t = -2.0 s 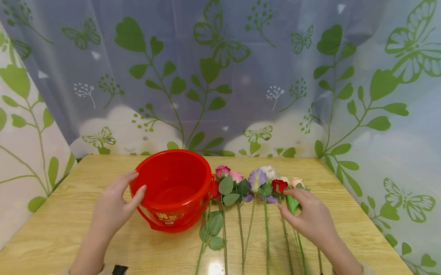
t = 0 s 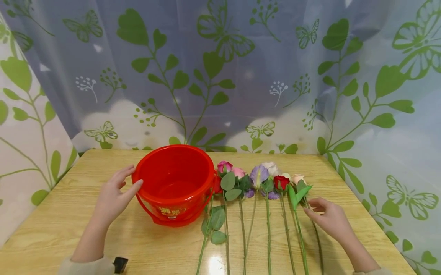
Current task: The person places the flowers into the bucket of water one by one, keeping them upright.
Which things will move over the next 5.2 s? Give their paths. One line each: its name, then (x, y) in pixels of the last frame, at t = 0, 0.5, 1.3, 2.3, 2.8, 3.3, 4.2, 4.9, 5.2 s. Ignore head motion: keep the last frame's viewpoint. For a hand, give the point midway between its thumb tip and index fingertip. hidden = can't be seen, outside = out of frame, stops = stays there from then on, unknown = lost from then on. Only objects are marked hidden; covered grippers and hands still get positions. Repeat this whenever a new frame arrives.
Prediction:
peach rose: (307, 206) (307, 206) (307, 206) (308, 207) (308, 207) (312, 203) (316, 196) (313, 190) (310, 187)
right hand: (301, 202) (304, 205) (304, 208) (306, 209) (305, 210) (307, 207) (309, 198) (306, 191) (303, 188)

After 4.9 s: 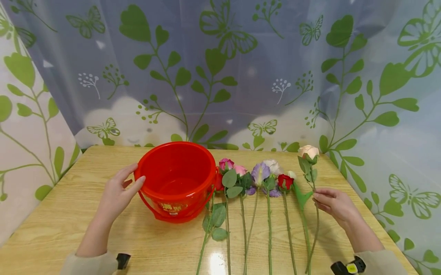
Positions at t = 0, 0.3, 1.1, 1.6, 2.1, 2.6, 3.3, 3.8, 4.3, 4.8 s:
peach rose: (314, 188) (311, 185) (296, 177) (285, 172) (276, 167) (270, 157) (271, 141) (272, 130) (272, 122) (267, 114)
right hand: (307, 189) (304, 187) (291, 180) (281, 177) (271, 171) (265, 163) (267, 148) (267, 136) (267, 126) (261, 117)

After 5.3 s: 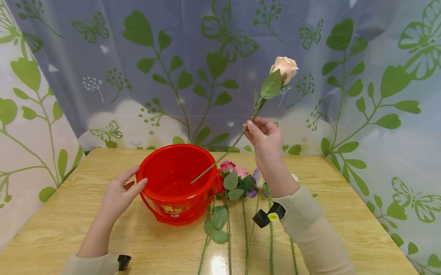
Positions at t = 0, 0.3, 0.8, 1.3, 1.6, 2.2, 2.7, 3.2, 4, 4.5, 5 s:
peach rose: (252, 119) (239, 126) (223, 136) (210, 146) (206, 150) (199, 155) (196, 157) (193, 158) stops
right hand: (248, 122) (237, 129) (221, 141) (210, 149) (206, 153) (200, 159) (197, 162) (194, 163) (194, 162) (200, 162) (206, 164)

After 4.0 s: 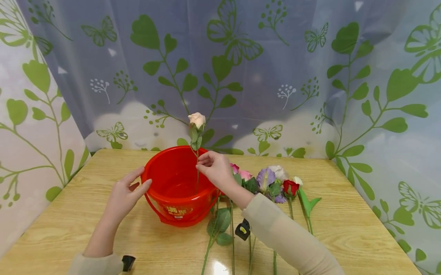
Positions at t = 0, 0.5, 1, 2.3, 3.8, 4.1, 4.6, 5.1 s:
right hand: (198, 163) (204, 163) (211, 166) (234, 175) (278, 194) (287, 197) (300, 201) (307, 208)

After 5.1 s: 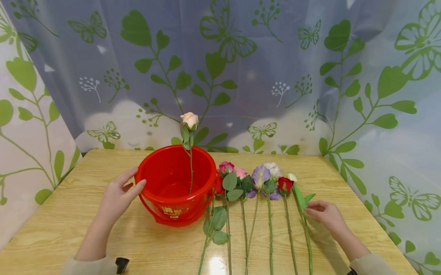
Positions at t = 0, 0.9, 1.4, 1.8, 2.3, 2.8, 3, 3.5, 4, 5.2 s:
white tulip: (303, 213) (303, 213) (303, 213) (303, 215) (302, 215) (305, 214) (307, 211) (309, 207) (307, 202) (283, 192)
right hand: (301, 204) (301, 212) (300, 214) (299, 216) (297, 216) (299, 214) (300, 211) (303, 205) (302, 200) (279, 193)

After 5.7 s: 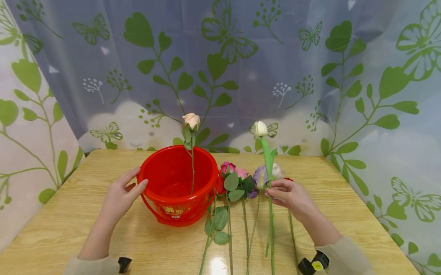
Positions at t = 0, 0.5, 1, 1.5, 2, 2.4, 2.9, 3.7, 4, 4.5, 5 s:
white tulip: (269, 181) (258, 177) (248, 174) (245, 170) (246, 156) (249, 139) (246, 119) (218, 122) (212, 134) (207, 146) (206, 151)
right hand: (265, 186) (253, 183) (244, 179) (242, 175) (243, 162) (245, 144) (240, 125) (215, 129) (210, 138) (206, 150) (205, 155)

